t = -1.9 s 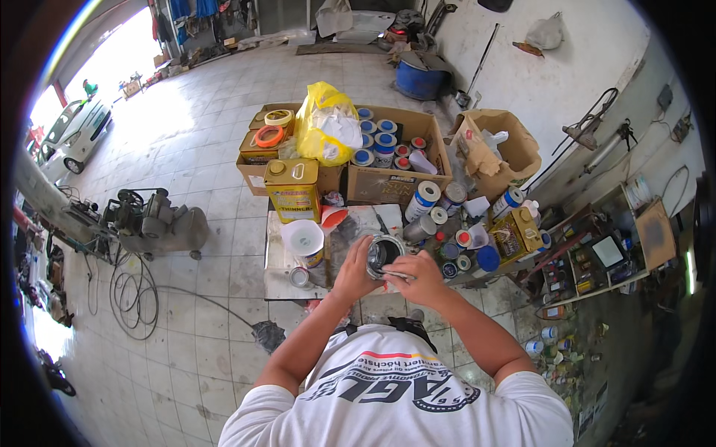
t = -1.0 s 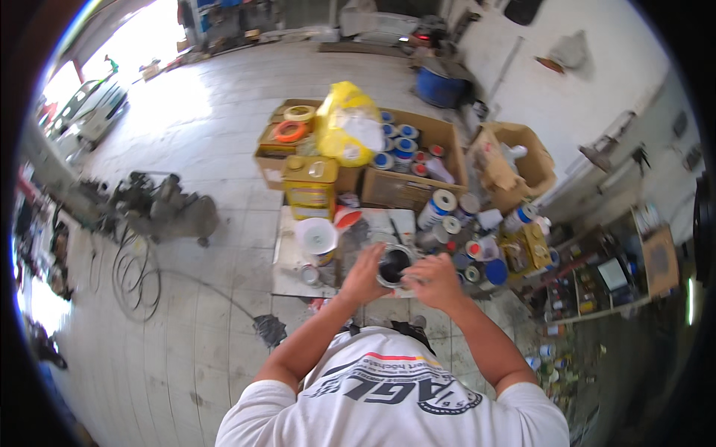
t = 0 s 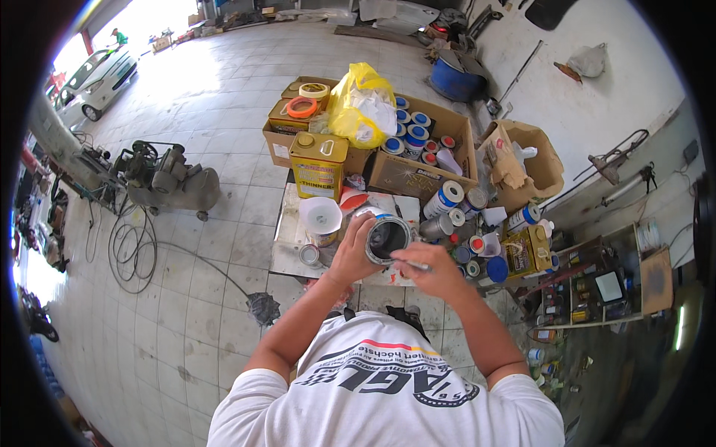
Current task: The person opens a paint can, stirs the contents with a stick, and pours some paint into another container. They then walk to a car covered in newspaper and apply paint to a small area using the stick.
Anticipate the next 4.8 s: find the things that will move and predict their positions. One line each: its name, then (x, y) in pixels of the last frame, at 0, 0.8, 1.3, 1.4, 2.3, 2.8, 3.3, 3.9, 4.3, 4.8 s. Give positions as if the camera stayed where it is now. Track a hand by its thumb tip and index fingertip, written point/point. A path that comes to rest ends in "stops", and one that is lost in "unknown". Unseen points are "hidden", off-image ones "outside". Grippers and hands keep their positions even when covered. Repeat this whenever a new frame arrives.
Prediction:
open metal paint can: (387, 238) (412, 243) (470, 269) (488, 278) (537, 357) (543, 353) (551, 360) (525, 352) (513, 339) (479, 335)
flat metal stirring stick: (407, 263) (422, 274) (488, 298) (495, 317) (552, 383) (545, 381) (549, 385) (550, 374) (526, 362) (500, 344)
left hand: (388, 259)/(372, 218) (404, 268)/(407, 223) (454, 290)/(476, 250) (470, 295)/(496, 257) (516, 365)/(553, 348) (524, 362)/(559, 336) (532, 373)/(565, 339) (505, 364)/(540, 332) (498, 354)/(526, 319) (463, 351)/(487, 313)
right hand: (398, 268)/(394, 254) (414, 273)/(413, 258) (481, 297)/(485, 283) (487, 313)/(494, 298) (548, 381)/(557, 371) (555, 391)/(550, 385) (564, 406)/(559, 397) (542, 372)/(549, 364) (517, 363)/(521, 354) (492, 346)/(492, 339)

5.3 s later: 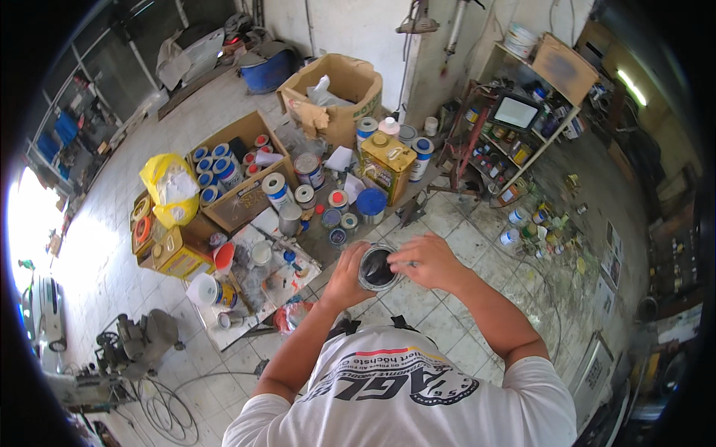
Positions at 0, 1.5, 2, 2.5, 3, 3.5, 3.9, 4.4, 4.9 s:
open metal paint can: (378, 267) (404, 252) (397, 258) (365, 251) (311, 252) (279, 272) (275, 276) (267, 271) (262, 275)
flat metal stirring stick: (403, 264) (441, 260) (418, 268) (406, 252) (344, 246) (276, 243) (260, 260) (248, 249) (246, 253)
jar of black paint: (371, 210) (371, 210) (371, 210) (371, 210) (371, 210) (371, 210) (374, 209) (380, 209) (317, 275)
blue plastic jar lid: (371, 201) (371, 201) (371, 201) (371, 201) (371, 201) (371, 201) (373, 204) (376, 204) (306, 267)
left hand: (376, 288)/(367, 242) (397, 274)/(397, 229) (390, 279)/(394, 235) (368, 272)/(349, 232) (322, 270)/(288, 240) (292, 282)/(260, 268) (294, 287)/(253, 273) (279, 271)/(266, 260) (324, 279)/(298, 254)
right hand: (396, 271)/(393, 262) (423, 265)/(418, 253) (410, 271)/(403, 263) (415, 245)/(407, 247) (382, 231)/(374, 233) (287, 231)/(289, 226) (364, 224)/(382, 193) (373, 219)/(383, 190) (319, 296)/(309, 250)

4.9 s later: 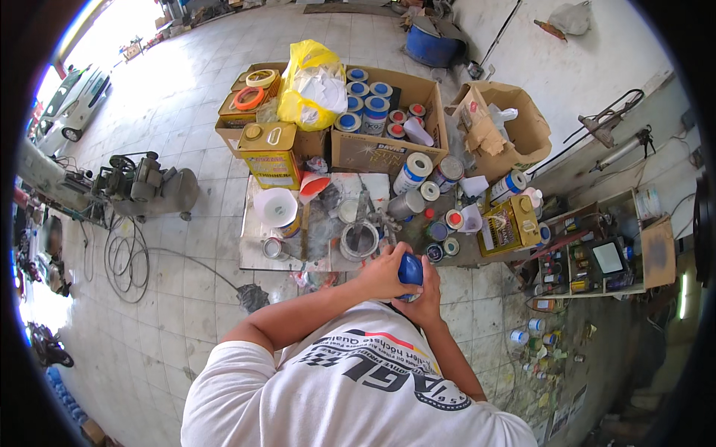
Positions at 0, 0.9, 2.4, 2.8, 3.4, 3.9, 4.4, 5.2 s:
jar of black paint: (409, 283) (384, 267) (384, 237) (382, 236) (384, 234) (387, 234) (434, 243) (473, 254)
blue plastic jar lid: (409, 270) (384, 258) (320, 217) (322, 214) (330, 212) (385, 219) (438, 233) (482, 248)
left hand: (418, 293)/(408, 252) (389, 276)/(379, 236) (299, 199)/(319, 180) (302, 196)/(321, 178) (313, 190)/(329, 175) (400, 228)/(395, 188) (438, 246)/(442, 214) (469, 262)/(478, 257)
right hand: (393, 299)/(423, 258) (368, 280)/(392, 244) (381, 256)/(397, 218) (381, 255)/(394, 217) (376, 253)/(401, 215) (368, 249)/(398, 211) (394, 253)/(434, 221) (463, 251)/(490, 253)

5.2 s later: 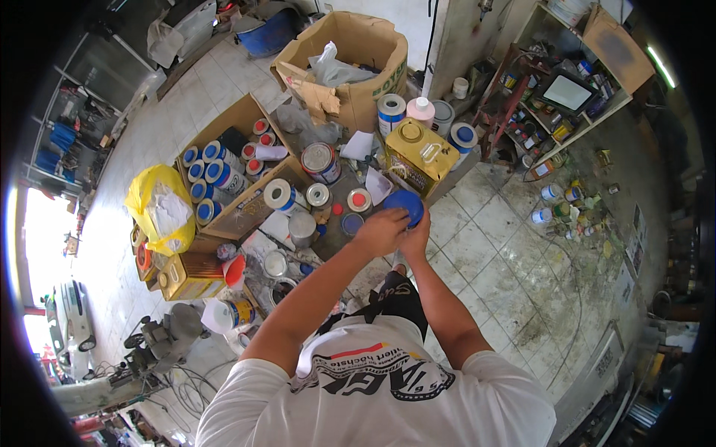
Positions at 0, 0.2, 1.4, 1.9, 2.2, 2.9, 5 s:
open metal paint can: (280, 293) (280, 293) (280, 293) (280, 293) (280, 293) (290, 293) (296, 300)
flat metal stirring stick: (270, 272) (270, 272) (270, 272) (270, 272) (269, 274) (302, 291) (307, 311)
left hand: (398, 234)/(406, 220) (394, 233)/(402, 220) (393, 234)/(396, 226) (377, 270)/(379, 259) (298, 323)/(262, 311) (311, 302)/(279, 284) (310, 312)/(283, 287)
right hand: (392, 221)/(421, 200) (390, 215)/(416, 198) (403, 219)/(415, 195) (396, 206)/(404, 190) (273, 285)/(269, 259) (296, 299)/(303, 289) (303, 315)/(304, 311)

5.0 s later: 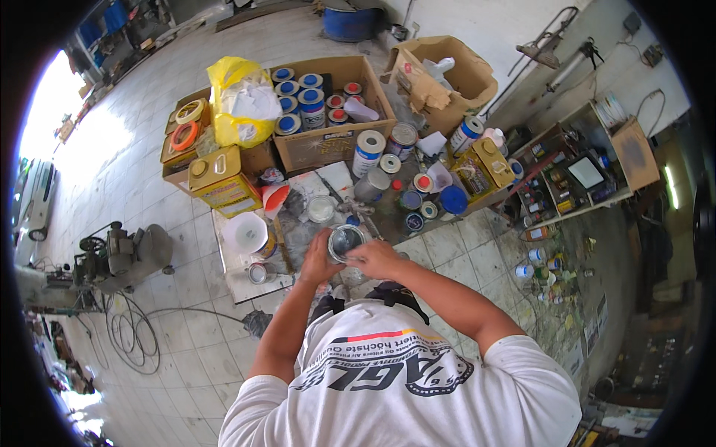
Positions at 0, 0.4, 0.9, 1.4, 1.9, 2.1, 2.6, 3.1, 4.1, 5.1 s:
open metal paint can: (346, 244) (346, 247) (344, 243) (352, 247) (346, 246) (349, 243) (354, 236) (355, 229) (355, 225) (335, 234)
flat metal stirring stick: (354, 257) (367, 252) (358, 259) (375, 231) (377, 250) (363, 243) (368, 237) (359, 240) (396, 228) (339, 213)
left hand: (344, 264)/(330, 229) (346, 265)/(331, 231) (347, 264)/(332, 229) (359, 259)/(346, 229) (357, 258)/(343, 229) (356, 260)/(338, 227) (353, 249)/(332, 219) (352, 246)/(331, 213) (358, 244)/(330, 212) (341, 245)/(308, 230)
right hand: (349, 260)/(348, 257) (361, 260)/(357, 250) (356, 259)/(356, 252) (370, 238)/(371, 231) (370, 249)/(370, 242) (357, 244)/(358, 237) (358, 240)/(364, 232) (355, 244)/(358, 237) (402, 226)/(395, 228) (377, 241)/(384, 229)

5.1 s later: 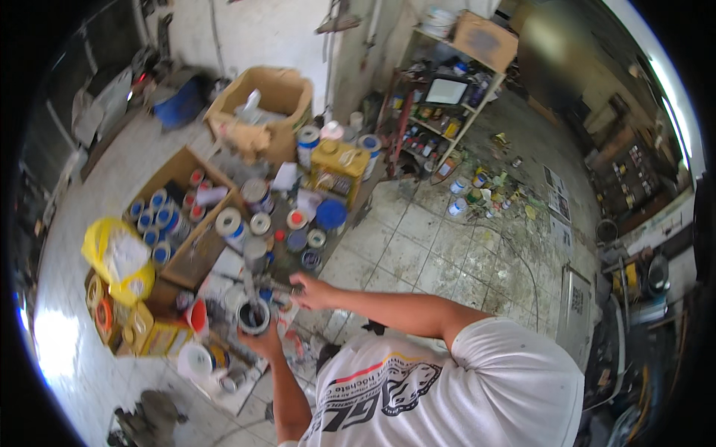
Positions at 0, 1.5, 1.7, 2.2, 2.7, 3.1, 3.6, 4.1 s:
purple plastic bottle: (477, 93) (477, 93) (477, 93) (483, 93) (460, 149) (444, 215) (433, 274) (362, 281)
left hand: (270, 317)/(237, 323) (405, 190)/(396, 191) (410, 189)/(401, 191) (434, 204)/(428, 206) (459, 175)/(450, 168) (456, 213)/(440, 213) (448, 276)/(446, 293) (360, 295)/(365, 306)
right hand: (288, 299)/(289, 282) (481, 132)/(483, 130) (477, 103)/(486, 99) (478, 102)/(476, 95) (461, 147)/(459, 143) (466, 219)/(439, 195) (444, 264)/(426, 279) (373, 270)/(354, 268)

